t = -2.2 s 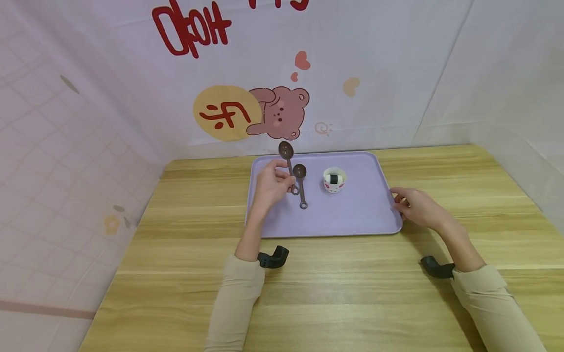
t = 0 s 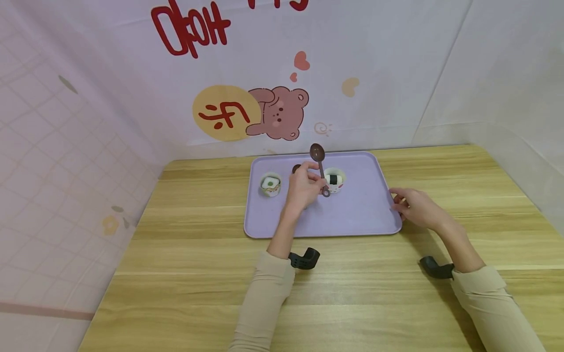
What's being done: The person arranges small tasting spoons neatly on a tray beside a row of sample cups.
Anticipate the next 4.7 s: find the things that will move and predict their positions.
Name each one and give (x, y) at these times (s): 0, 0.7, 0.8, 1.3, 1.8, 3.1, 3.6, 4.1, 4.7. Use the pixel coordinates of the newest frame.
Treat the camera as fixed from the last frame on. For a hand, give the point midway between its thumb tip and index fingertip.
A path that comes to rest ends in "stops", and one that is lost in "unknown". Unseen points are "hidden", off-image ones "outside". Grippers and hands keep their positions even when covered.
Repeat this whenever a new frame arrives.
brown plastic spoon: (321, 168) (334, 170) (335, 170) (343, 171) (352, 173) (364, 178) (366, 182) stops
left hand: (324, 174) (337, 175) (339, 175) (347, 177) (354, 179) (367, 183) (368, 185) stops

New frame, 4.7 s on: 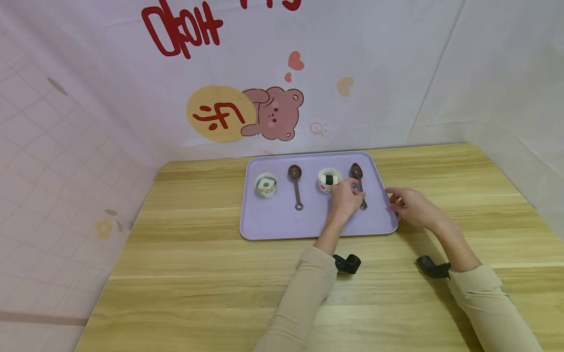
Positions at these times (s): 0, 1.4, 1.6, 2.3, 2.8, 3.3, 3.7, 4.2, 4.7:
left hand: (364, 188) (364, 190) (364, 189) (361, 189) (365, 188) (368, 189) (371, 190) stops
right hand: (389, 200) (389, 200) (389, 200) (388, 201) (389, 199) (388, 196) (388, 196) (385, 191) (383, 186)

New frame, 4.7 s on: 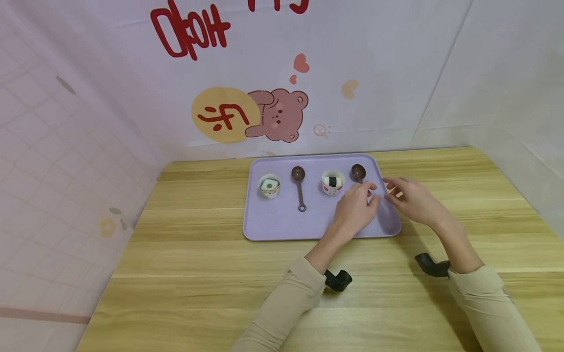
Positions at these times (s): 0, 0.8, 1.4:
left hand: (379, 193) (358, 189) (340, 187)
right hand: (386, 189) (381, 181) (377, 181)

